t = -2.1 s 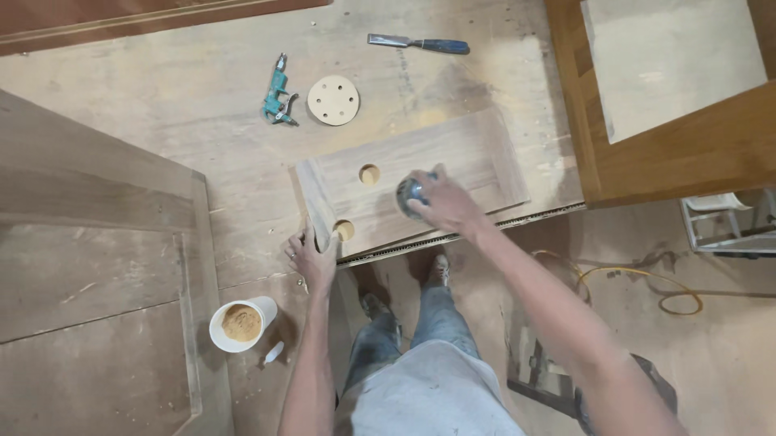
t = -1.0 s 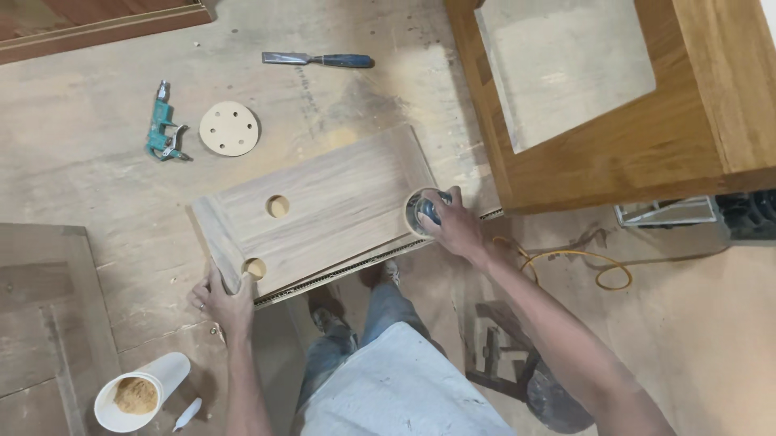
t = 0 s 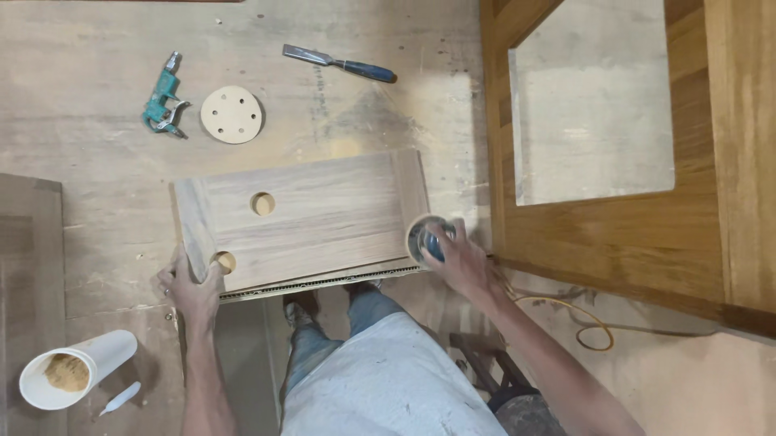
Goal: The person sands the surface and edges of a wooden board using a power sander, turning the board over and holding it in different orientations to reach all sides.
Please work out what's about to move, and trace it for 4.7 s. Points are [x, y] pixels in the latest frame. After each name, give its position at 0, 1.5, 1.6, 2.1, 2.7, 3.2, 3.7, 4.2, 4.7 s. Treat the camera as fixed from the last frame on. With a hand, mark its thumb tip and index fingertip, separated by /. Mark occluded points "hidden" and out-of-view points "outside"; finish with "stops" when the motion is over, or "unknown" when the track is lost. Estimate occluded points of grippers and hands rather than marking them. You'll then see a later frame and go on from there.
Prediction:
wooden board with two holes: [306, 223] [307, 221] [311, 220] [291, 224] [289, 226] [289, 226] [289, 226] [300, 228] [300, 218]
blue orbital power sander: [432, 241] [400, 153] [393, 153] [242, 178] [163, 302] [142, 203] [257, 283] [447, 261] [448, 317]
left hand: [218, 267]/[183, 246] [218, 265]/[186, 246] [219, 264]/[186, 245] [215, 293]/[178, 268] [251, 379]/[252, 367] outside/[268, 434] [226, 357]/[230, 348] [212, 280]/[176, 277] [185, 262]/[162, 265]
right hand: [423, 250]/[426, 227] [393, 154]/[411, 126] [387, 157]/[403, 127] [239, 195]/[241, 152] [175, 320]/[139, 292] [142, 221]/[131, 186] [258, 306]/[251, 274] [439, 267]/[467, 234] [447, 328]/[460, 295]

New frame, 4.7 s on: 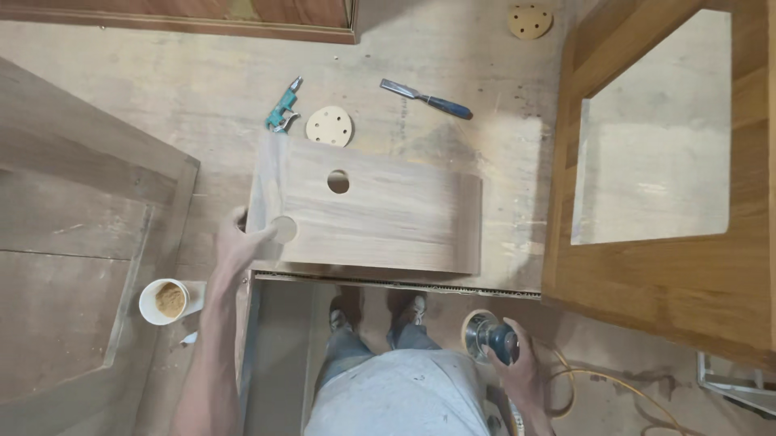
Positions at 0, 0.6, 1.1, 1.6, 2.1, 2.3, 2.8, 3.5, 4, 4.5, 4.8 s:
wooden board with two holes: [373, 208] [448, 197] [358, 241] [338, 268] [327, 269] [330, 274] [325, 274] [310, 275] [329, 273] [321, 270] [322, 272]
blue orbital power sander: [490, 338] [483, 339] [486, 345] [464, 299] [393, 233] [379, 284] [332, 247] [281, 322] [239, 333] [382, 270] [388, 185]
left hand: [280, 226]/[263, 225] [367, 196]/[380, 179] [236, 271]/[222, 259] [279, 337]/[275, 320] [274, 335]/[276, 317] [275, 335]/[276, 320] [273, 335]/[271, 321] [206, 364]/[252, 320] [242, 354]/[266, 322] [244, 348]/[273, 317] [275, 345]/[272, 315]
right hand: [487, 349]/[506, 320] [480, 354]/[500, 326] [488, 359]/[498, 327] [459, 306]/[474, 274] [390, 245]/[394, 214] [379, 292]/[375, 260] [331, 267]/[327, 227] [293, 340]/[273, 304] [249, 360]/[224, 325] [382, 279]/[381, 247] [379, 191]/[394, 164]

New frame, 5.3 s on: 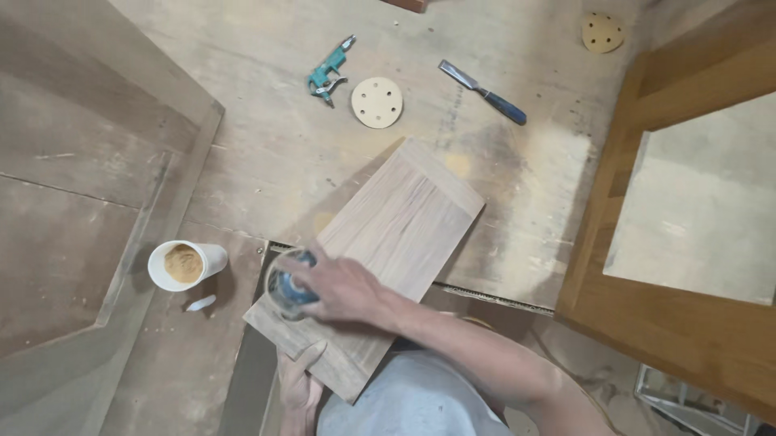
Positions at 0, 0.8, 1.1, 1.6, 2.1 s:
wooden board with two holes: [373, 257] [376, 254] [413, 248] [492, 268] [454, 212]
blue orbital power sander: [292, 280] [535, 266] [521, 295] [518, 298] [509, 242]
left hand: [323, 344]/[293, 311] [297, 310]/[297, 291] [351, 291]/[345, 260] [490, 282]/[474, 212] [455, 186]/[440, 159]
right hand: [293, 310]/[280, 263] [526, 266]/[553, 244] [518, 301]/[539, 273] [516, 307]/[534, 276] [505, 257]/[534, 229]

